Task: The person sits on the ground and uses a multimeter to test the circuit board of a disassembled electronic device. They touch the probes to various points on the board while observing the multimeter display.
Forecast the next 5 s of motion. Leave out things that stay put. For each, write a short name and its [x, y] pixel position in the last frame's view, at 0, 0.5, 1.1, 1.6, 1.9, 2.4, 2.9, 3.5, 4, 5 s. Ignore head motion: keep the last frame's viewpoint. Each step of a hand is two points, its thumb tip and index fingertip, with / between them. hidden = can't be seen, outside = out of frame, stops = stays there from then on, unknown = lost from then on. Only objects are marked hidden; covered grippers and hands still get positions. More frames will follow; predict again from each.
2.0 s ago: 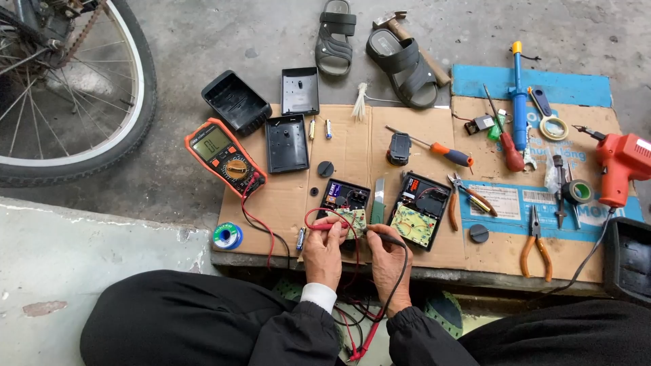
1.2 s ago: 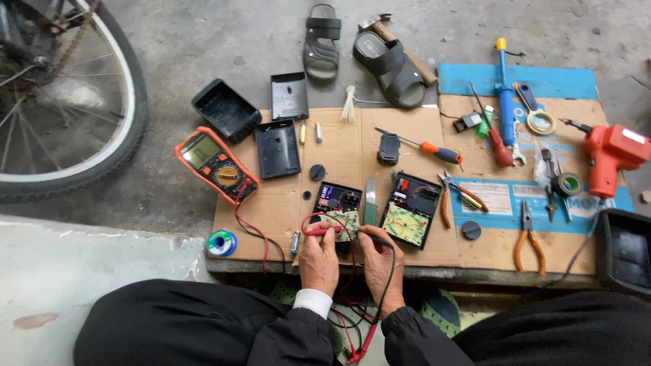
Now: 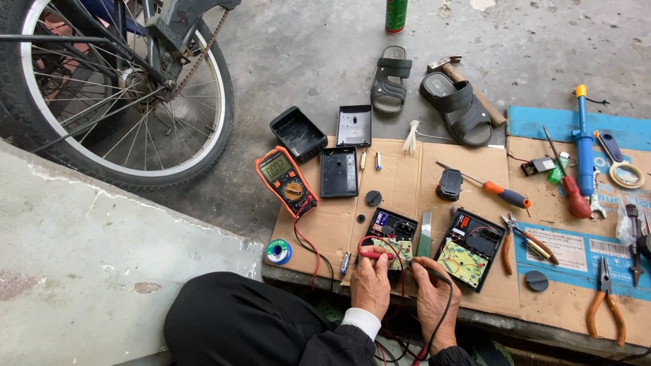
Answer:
left hand: [382, 255]/[383, 254] [382, 256]/[383, 254] [382, 256]/[384, 255] [382, 255]/[382, 254] [384, 256]/[385, 255] [385, 253]/[383, 254] [396, 259]/[391, 258] [393, 254]/[390, 258] stops

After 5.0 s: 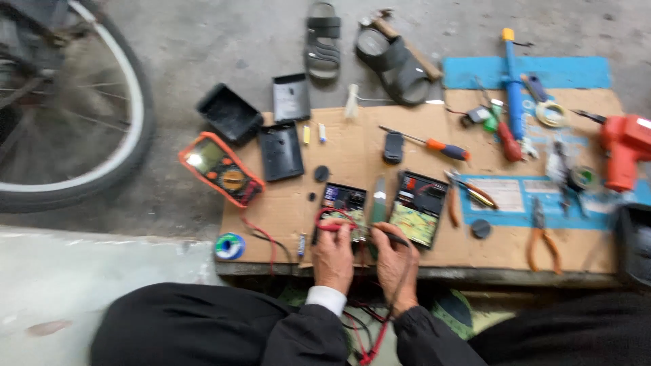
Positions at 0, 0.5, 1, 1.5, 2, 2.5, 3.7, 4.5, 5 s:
red multimeter probe: [333, 227] [334, 227] [334, 227] [333, 227] [340, 220] [347, 224] [357, 239] [306, 225] [305, 233]
black multimeter probe: [391, 235] [388, 235] [388, 234] [388, 234] [366, 238] [372, 233] [380, 231] [389, 236] [388, 245]
left hand: [345, 227]/[345, 228] [342, 227]/[343, 226] [342, 227]/[343, 226] [342, 226]/[344, 226] [348, 226]/[344, 230] [345, 230]/[346, 205] [216, 180]/[232, 187] [316, 225]/[322, 222] [324, 233]/[323, 233]
right hand: [377, 232]/[373, 228] [374, 231]/[372, 227] [375, 230]/[372, 228] [375, 230]/[372, 228] [352, 234]/[347, 222] [357, 224]/[354, 219] [369, 219]/[364, 222] [380, 235]/[375, 222] [370, 241]/[369, 239]

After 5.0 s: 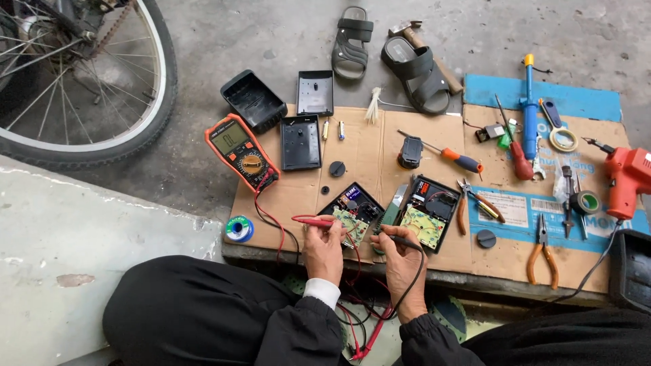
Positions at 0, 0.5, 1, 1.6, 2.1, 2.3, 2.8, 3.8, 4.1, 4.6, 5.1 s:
red multimeter probe: [317, 222] [311, 218] [311, 220] [318, 223] [329, 228] [329, 227] stops
black multimeter probe: [401, 240] [396, 244] [394, 243] [382, 244] [396, 242] [392, 243] stops
left hand: [336, 223]/[335, 224] [322, 230]/[325, 222] [326, 225]/[324, 230] [335, 221]/[334, 215] [347, 226]/[345, 223] stops
right hand: [383, 235]/[382, 232] [379, 237]/[378, 240] [381, 236]/[378, 237] [368, 242]/[370, 240] [382, 238]/[380, 235] [378, 240]/[377, 235] stops

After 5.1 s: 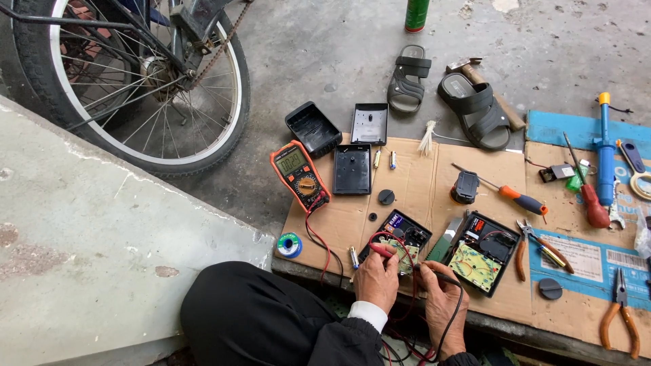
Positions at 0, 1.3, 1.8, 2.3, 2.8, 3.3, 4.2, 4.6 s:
red multimeter probe: [381, 250] [381, 251] [380, 251] [381, 252] [380, 253] [420, 265] [452, 267] [453, 265]
black multimeter probe: [437, 273] [440, 275] [439, 276] [440, 276] [450, 277] [530, 299] stops
left hand: [395, 257]/[389, 260] [394, 256]/[390, 258] [394, 257]/[392, 256] [392, 259]/[389, 256] [394, 258]/[392, 256] [438, 268]/[439, 261] [474, 269]/[474, 264] [477, 276]/[475, 270]
right hand: [424, 268]/[421, 267] [427, 268]/[423, 266] [427, 268]/[421, 269] [424, 268]/[423, 265] [435, 267]/[434, 265] [516, 283]/[515, 282] [514, 289]/[512, 287] [510, 286]/[509, 284]

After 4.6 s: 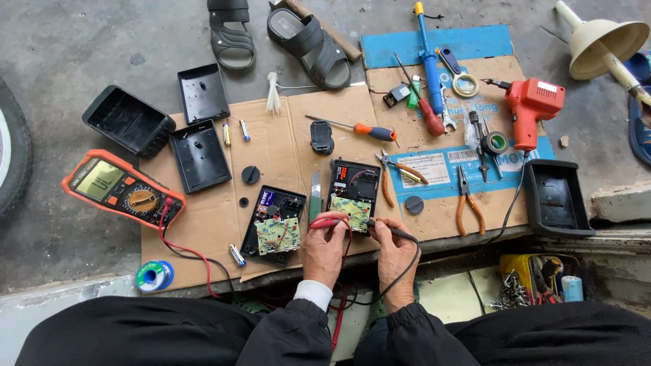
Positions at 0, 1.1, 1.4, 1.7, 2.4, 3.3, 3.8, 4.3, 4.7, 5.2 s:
red multimeter probe: [325, 223] [326, 225] [326, 224] [326, 224] [326, 224] [297, 229] [248, 254] [264, 246] stops
black multimeter probe: [393, 230] [382, 231] [382, 231] [382, 231] [384, 231] [384, 234] [324, 244] stops
left hand: [349, 224]/[346, 218] [339, 225]/[340, 221] [339, 225]/[340, 222] [340, 226]/[340, 222] [340, 225]/[340, 222] [314, 224]/[317, 223] [267, 247]/[265, 245] [282, 244]/[282, 245] [283, 242]/[278, 241] [283, 241]/[281, 239]
right hand: [376, 222]/[376, 220] [377, 223]/[376, 224] [377, 224]/[376, 225] [377, 223]/[377, 225] [378, 223]/[378, 224] [375, 225]/[370, 224] [312, 239]/[309, 241] [314, 238]/[310, 240] stops

